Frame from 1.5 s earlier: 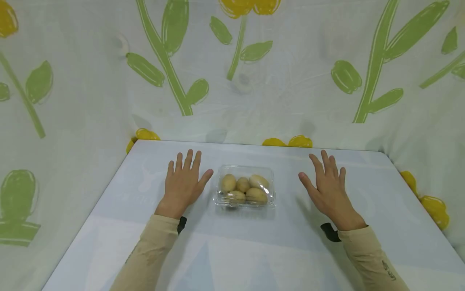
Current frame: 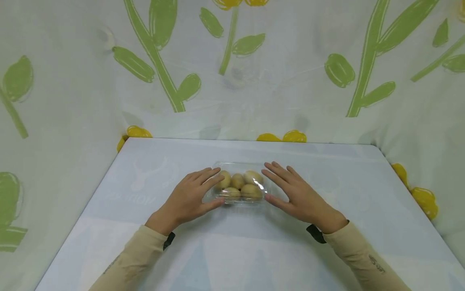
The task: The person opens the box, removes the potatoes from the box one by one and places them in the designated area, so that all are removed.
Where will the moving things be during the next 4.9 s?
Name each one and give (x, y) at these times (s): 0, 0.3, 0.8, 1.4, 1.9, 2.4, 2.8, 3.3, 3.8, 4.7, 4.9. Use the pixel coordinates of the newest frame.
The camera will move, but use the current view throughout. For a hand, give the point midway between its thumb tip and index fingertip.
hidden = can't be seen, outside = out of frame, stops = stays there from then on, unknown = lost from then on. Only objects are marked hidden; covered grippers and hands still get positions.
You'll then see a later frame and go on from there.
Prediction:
right hand: (264, 185) (255, 193) stops

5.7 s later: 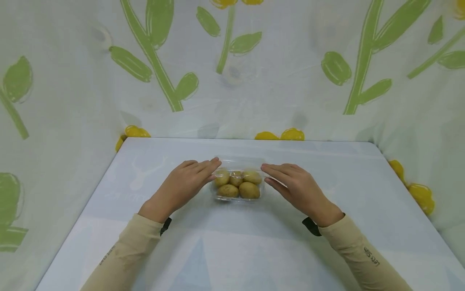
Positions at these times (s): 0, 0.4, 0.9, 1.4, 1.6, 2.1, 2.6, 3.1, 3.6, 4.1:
left hand: (216, 171) (213, 165) (212, 159) (213, 146) (215, 142) (214, 136) (216, 132) (216, 139) (217, 150) (217, 156)
right hand: (263, 176) (266, 171) (267, 167) (269, 153) (270, 147) (270, 139) (270, 141) (267, 147) (263, 158) (261, 162)

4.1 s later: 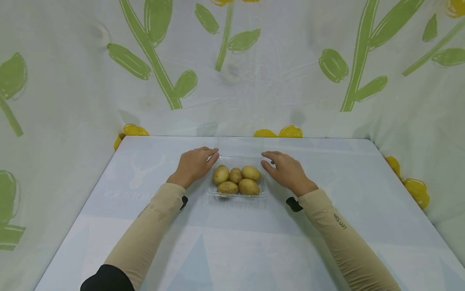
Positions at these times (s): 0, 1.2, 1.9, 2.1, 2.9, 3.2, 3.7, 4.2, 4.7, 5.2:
left hand: (216, 153) (217, 151) (215, 149) (215, 152) (213, 179) stops
right hand: (260, 159) (259, 155) (261, 153) (261, 153) (251, 160) (248, 166) (244, 176) (240, 182) (239, 185) (238, 185)

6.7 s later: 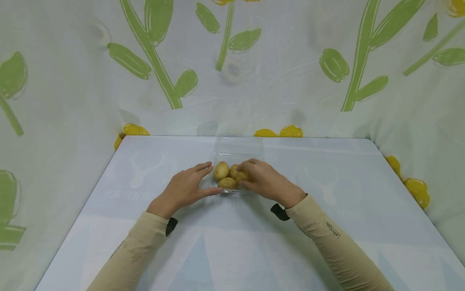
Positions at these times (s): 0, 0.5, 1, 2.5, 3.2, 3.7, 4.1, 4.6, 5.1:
yellow-brown potato: (242, 175) (240, 171) (250, 168) (278, 157) (285, 160) (283, 164) stops
right hand: (237, 179) (236, 174) (242, 166) (274, 159) (282, 160) (280, 163) (281, 164) (282, 164) (283, 160)

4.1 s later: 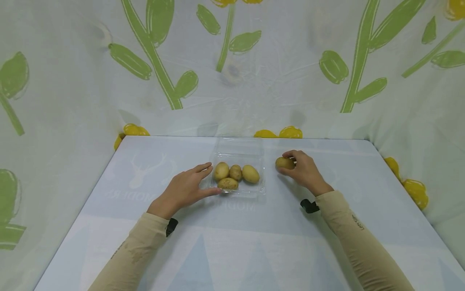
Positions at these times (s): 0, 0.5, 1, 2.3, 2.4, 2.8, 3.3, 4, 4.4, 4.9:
right hand: (281, 165) (282, 165) (283, 161) (261, 159) (258, 160) (249, 163) (244, 169) (243, 173) stops

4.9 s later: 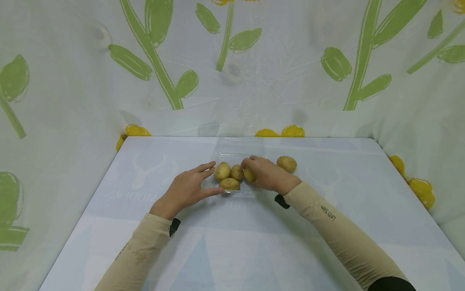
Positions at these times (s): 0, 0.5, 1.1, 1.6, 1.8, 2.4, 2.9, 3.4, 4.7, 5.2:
pale yellow potato: (251, 174) (250, 174) (252, 170) (259, 165) (264, 163) (286, 159) (306, 158) (311, 159) (308, 165) (309, 165)
right hand: (245, 176) (246, 176) (247, 172) (253, 168) (258, 166) (279, 159) (300, 159) (306, 158) (303, 165) (304, 165)

